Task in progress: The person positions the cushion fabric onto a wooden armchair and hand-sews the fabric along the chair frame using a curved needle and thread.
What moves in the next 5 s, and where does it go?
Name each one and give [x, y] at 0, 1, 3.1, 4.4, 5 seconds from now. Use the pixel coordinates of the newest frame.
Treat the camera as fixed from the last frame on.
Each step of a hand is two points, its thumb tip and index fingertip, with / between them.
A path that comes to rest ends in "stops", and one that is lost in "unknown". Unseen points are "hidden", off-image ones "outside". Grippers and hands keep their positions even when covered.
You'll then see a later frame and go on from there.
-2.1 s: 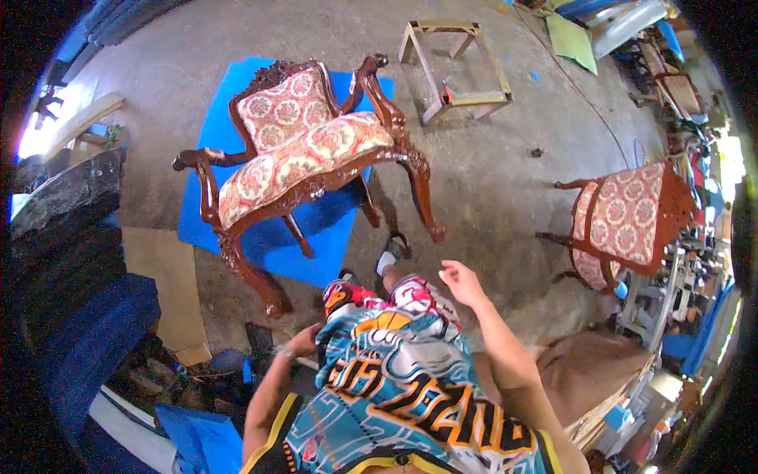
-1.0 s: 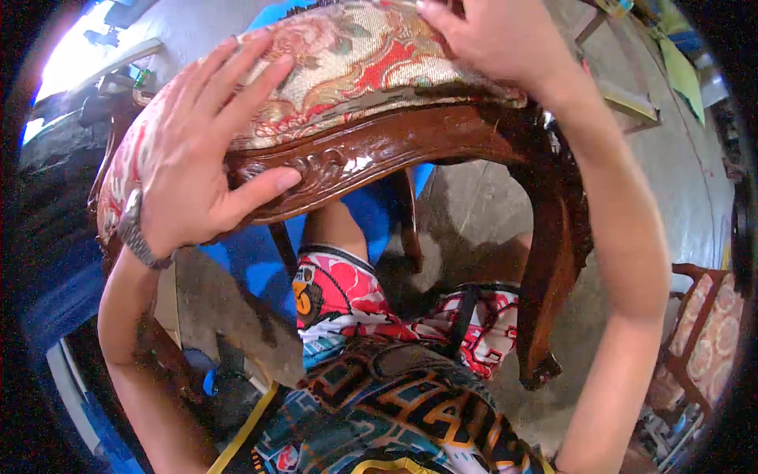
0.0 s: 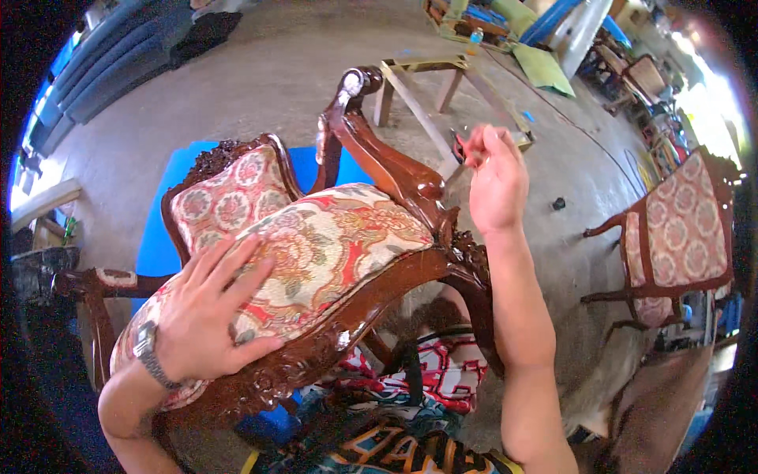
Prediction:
curved needle with thread: [469, 152] [428, 213] [392, 240] hidden hidden
left hand: [269, 342]/[262, 265] [384, 278]/[384, 255] [370, 290]/[363, 242] [372, 331]/[377, 257] [375, 333]/[383, 242]
right hand: [483, 131]/[474, 141] [416, 225]/[419, 209] [415, 265]/[401, 253] [430, 257]/[416, 249] [438, 250]/[433, 249]

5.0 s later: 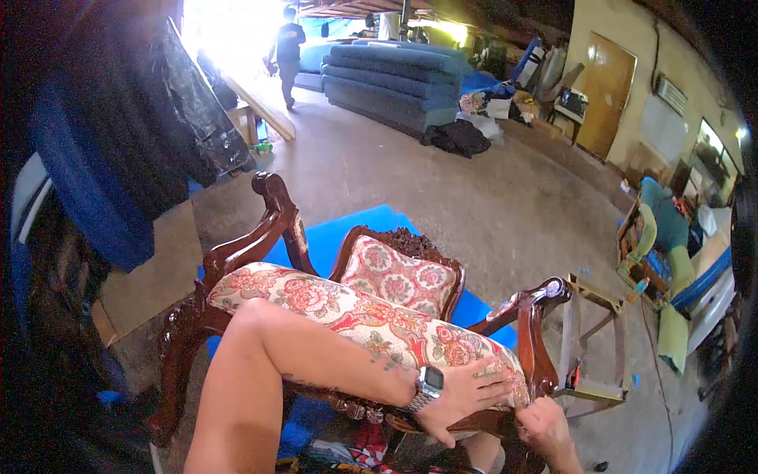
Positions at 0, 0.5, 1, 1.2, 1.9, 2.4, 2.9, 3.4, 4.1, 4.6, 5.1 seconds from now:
left hand: [449, 440]/[509, 393] [450, 440]/[510, 395] [459, 443]/[514, 396] [458, 444]/[514, 397] [443, 442]/[511, 398] [430, 452]/[494, 398] [465, 426]/[504, 383] [466, 399]/[475, 391] [445, 429]/[497, 391] [433, 435]/[500, 397] [410, 434]/[493, 398]
right hand: [522, 424]/[523, 421] [526, 422]/[523, 412] [532, 412]/[534, 410] [536, 412]/[537, 410] [524, 411]/[526, 410] [515, 416]/[520, 414] [510, 416]/[514, 411] [508, 415]/[512, 404] [500, 417]/[507, 412] [507, 417]/[510, 412] [507, 422]/[512, 422]

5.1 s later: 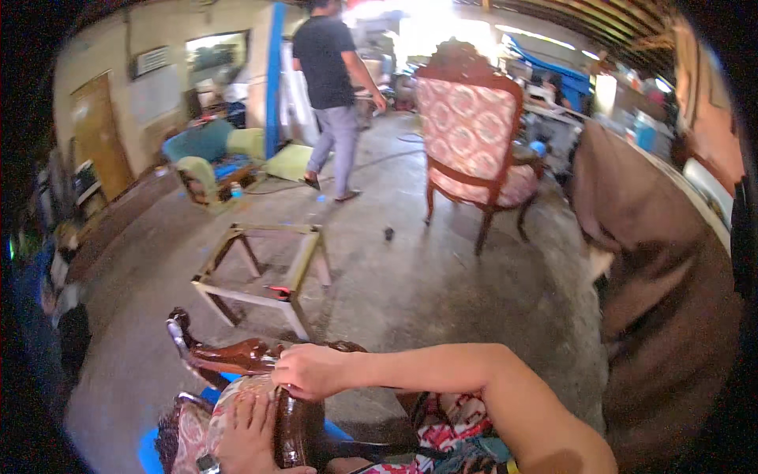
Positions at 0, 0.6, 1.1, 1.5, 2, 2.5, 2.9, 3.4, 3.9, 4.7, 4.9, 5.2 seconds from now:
curved needle with thread: hidden [355, 295] outside [438, 154] [285, 372] [288, 373] [286, 370] hidden hidden [591, 288] [620, 286] hidden
left hand: outside/[268, 405] outside/[269, 410] outside/[273, 412] outside/[274, 413] outside/[276, 414] outside/[278, 417] outside/[277, 418] outside/[275, 412] [326, 444]/[303, 389] [345, 444]/[345, 399] stops
right hand: [293, 388]/[292, 383] [362, 294]/[362, 303] outside unknown

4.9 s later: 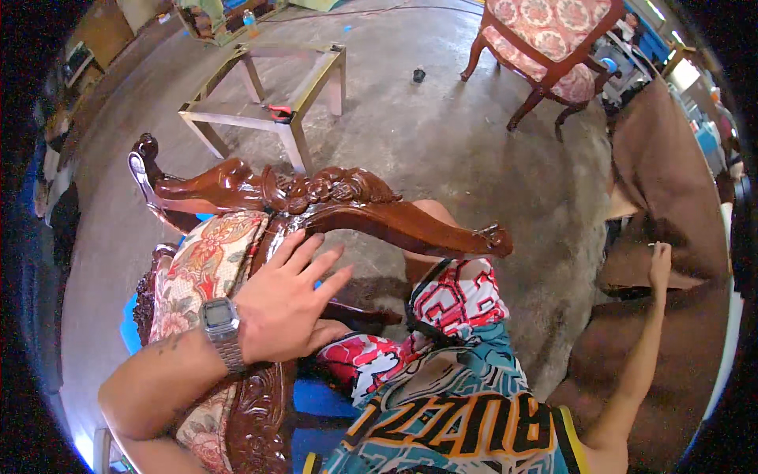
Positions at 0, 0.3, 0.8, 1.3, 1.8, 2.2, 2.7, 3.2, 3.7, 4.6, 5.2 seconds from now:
curved needle with thread: [653, 245] hidden hidden hidden hidden hidden [448, 201] [371, 205] [263, 222] stops
left hand: [338, 333]/[348, 268] [333, 328]/[342, 265] [335, 334]/[342, 276] [405, 326]/[437, 256] [395, 338]/[428, 279] [420, 312]/[430, 262] [257, 321]/[254, 294] [241, 334]/[247, 296] [236, 337]/[249, 302] [235, 328]/[251, 305] [234, 330]/[252, 307]
right hand: [651, 238]/[650, 244] [668, 170]/[659, 171] [587, 225]/[591, 226] unknown

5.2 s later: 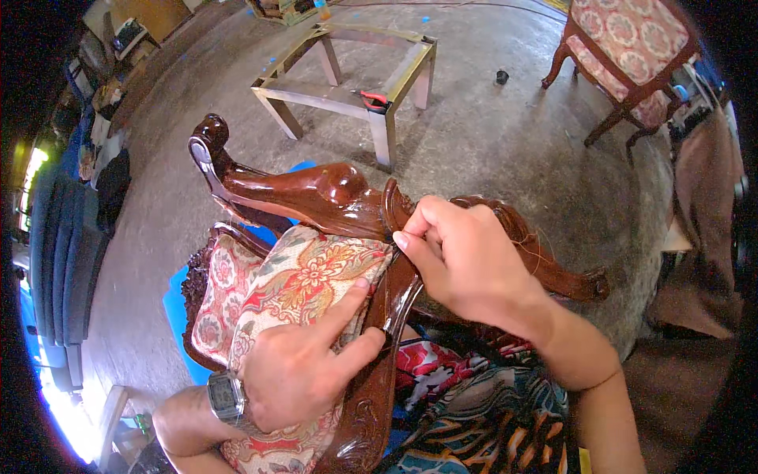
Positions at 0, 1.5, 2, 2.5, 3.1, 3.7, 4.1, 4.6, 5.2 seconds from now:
curved needle with thread: [394, 242] [386, 251] [396, 248] [387, 327] hidden hidden [442, 253] [398, 249] [398, 245]
left hand: [343, 361]/[370, 339] [348, 370]/[376, 338] [356, 370]/[373, 337] [371, 380]/[378, 336] [438, 412]/[470, 365] [359, 370]/[323, 382] [374, 321]/[343, 308] [368, 294]/[365, 278] [369, 290]/[379, 278]
right hand: [406, 242]/[418, 240] [401, 250]/[407, 246] [409, 280]/[408, 254] [416, 319]/[402, 316] unknown

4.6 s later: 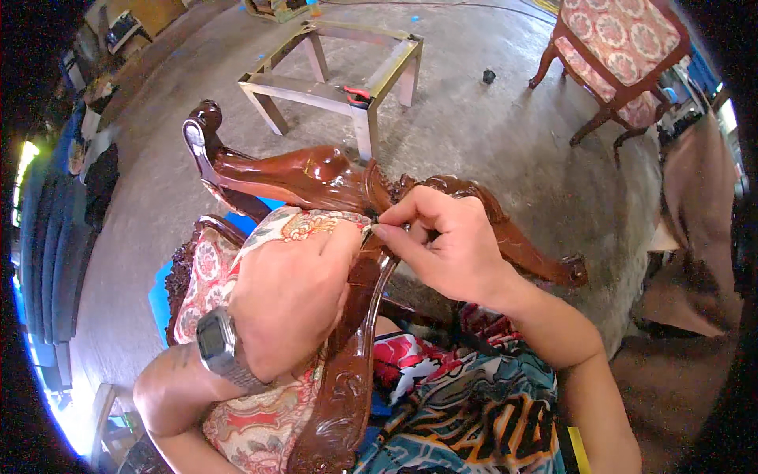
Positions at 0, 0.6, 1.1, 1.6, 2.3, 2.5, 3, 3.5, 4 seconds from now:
curved needle with thread: [368, 229] [369, 226] [364, 228] [365, 227] [364, 227] [366, 227] [367, 227] [388, 236] [368, 228]
left hand: [338, 274]/[335, 257] [340, 270]/[349, 258] [374, 356]/[350, 328] [391, 370]/[359, 334] [388, 375]/[343, 334] stops
right hand: [384, 233]/[394, 226] [385, 227]/[394, 221] [378, 232]/[386, 227] [372, 227]/[382, 228] [371, 227]/[381, 228] [374, 226]/[383, 228] [379, 230]/[389, 232] [387, 271]/[378, 235] [378, 245]/[375, 222]

